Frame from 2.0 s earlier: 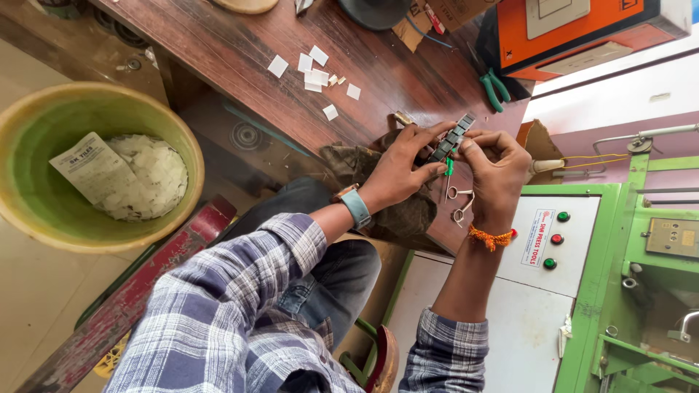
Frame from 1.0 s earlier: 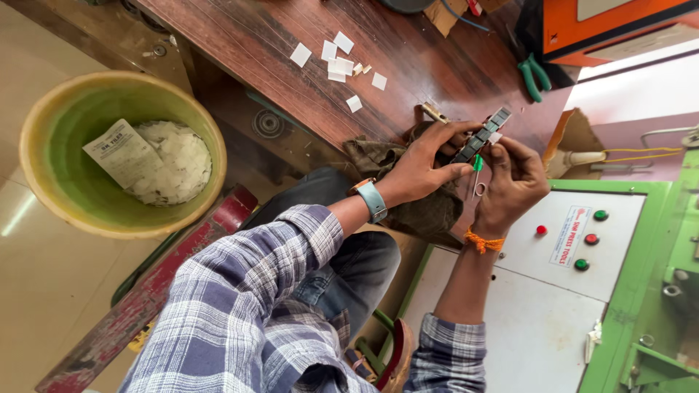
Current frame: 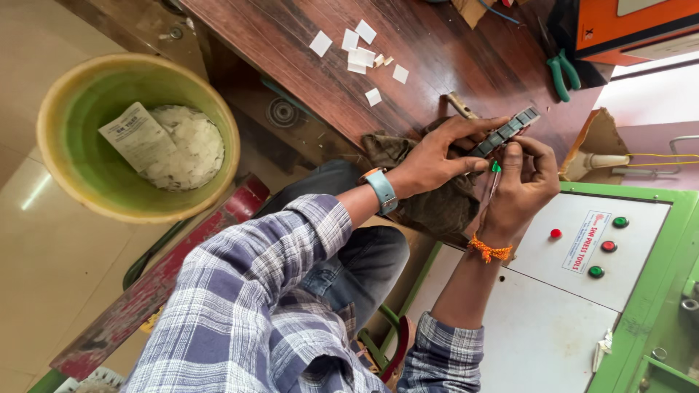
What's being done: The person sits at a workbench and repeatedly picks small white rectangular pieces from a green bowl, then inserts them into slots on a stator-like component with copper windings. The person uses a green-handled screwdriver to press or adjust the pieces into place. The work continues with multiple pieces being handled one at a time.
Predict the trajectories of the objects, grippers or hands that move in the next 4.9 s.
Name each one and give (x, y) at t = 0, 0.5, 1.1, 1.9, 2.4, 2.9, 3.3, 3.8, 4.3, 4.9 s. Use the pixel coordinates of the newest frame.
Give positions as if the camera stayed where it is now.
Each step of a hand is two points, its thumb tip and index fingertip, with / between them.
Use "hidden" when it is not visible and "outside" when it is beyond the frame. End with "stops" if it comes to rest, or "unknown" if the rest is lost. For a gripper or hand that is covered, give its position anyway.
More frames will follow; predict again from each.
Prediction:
small white insulation piece: (320, 44) (320, 44) (318, 46) (399, 232) (413, 238) (440, 219) (465, 201) (502, 175) (508, 160) (515, 144)
left hand: (487, 170)/(505, 115) (320, 38)/(330, 4) (311, 49)/(325, 32) (403, 222)/(431, 192) (411, 242)/(416, 232) (432, 284)/(431, 267) (445, 268)/(428, 260) (483, 159)/(493, 118) (482, 159)/(502, 121) (486, 166)/(505, 126)
right hand: (515, 143)/(516, 140) (534, 176)/(530, 173) (506, 210)/(503, 206) (399, 232)/(398, 223) (411, 237)/(414, 229) (440, 270)/(441, 263) (443, 268)/(443, 264) (500, 175)/(505, 179) (506, 139)/(515, 146) (517, 148)/(528, 143)

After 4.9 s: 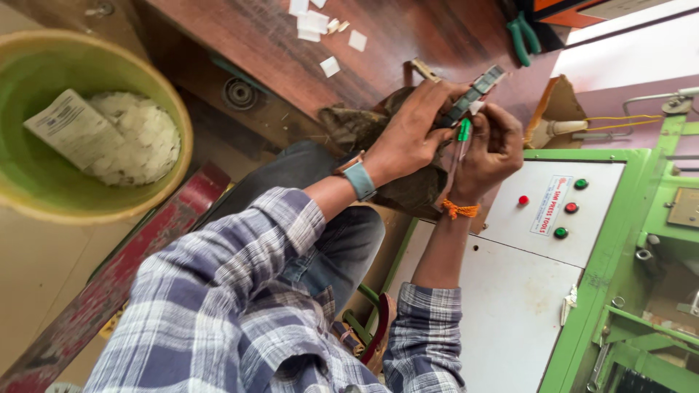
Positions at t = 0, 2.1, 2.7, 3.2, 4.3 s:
small white insulation piece: (318, 2) (381, 30) hidden hidden hidden
left hand: (450, 133)/(465, 88) (361, 29)/(368, 15) (378, 240)/(388, 227) (419, 225)/(404, 221) (464, 110)/(466, 80)
right hand: (479, 112)/(489, 107) (427, 201)/(419, 190) (390, 228)/(388, 221) (415, 230)/(412, 228) (475, 93)/(483, 93)

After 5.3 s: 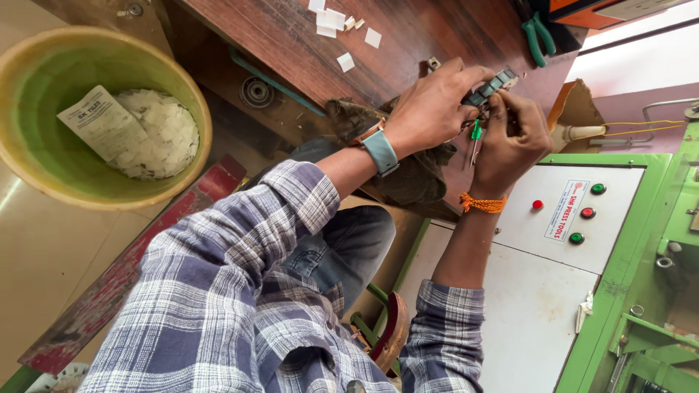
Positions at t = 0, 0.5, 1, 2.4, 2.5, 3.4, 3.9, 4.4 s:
stator with copper windings and shaft: (488, 90) (474, 103) (475, 105) (475, 105) (475, 105) (487, 93) (490, 92) (494, 91)
small white insulation piece: (317, 4) hidden hidden hidden hidden hidden (495, 100) hidden
right hand: (495, 93)/(500, 93) (490, 107)/(494, 93) (464, 155)/(461, 140) (425, 227)/(424, 223) (427, 225)/(425, 225) (481, 101)/(488, 108) (495, 108)/(503, 102) (491, 104)/(498, 102)

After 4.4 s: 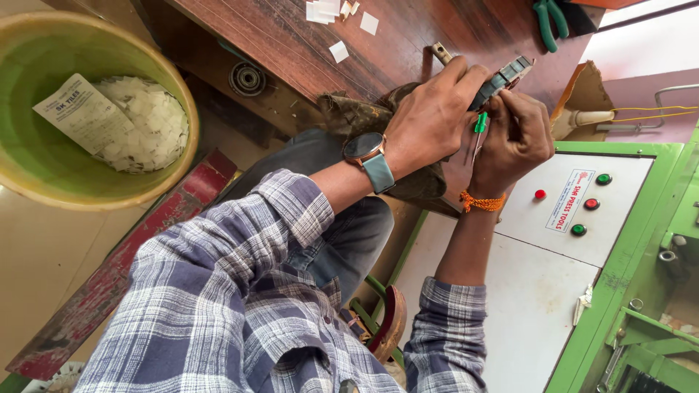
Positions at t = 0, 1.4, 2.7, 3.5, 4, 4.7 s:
stator with copper windings and shaft: (499, 83) (485, 97) (485, 97) (501, 83) stops
small white insulation piece: hidden (386, 31) (428, 219) (474, 142) (504, 91) hidden
left hand: (469, 111)/(484, 79) (383, 24)/(369, 32) (445, 219)/(421, 213) (473, 109)/(484, 78) (484, 108)/(498, 72) (480, 116)/(493, 79)
right hand: (495, 95)/(503, 92) (430, 174)/(438, 166) (438, 218)/(436, 217) (494, 94)/(502, 103) (512, 98)/(517, 89) (496, 96)/(504, 94)

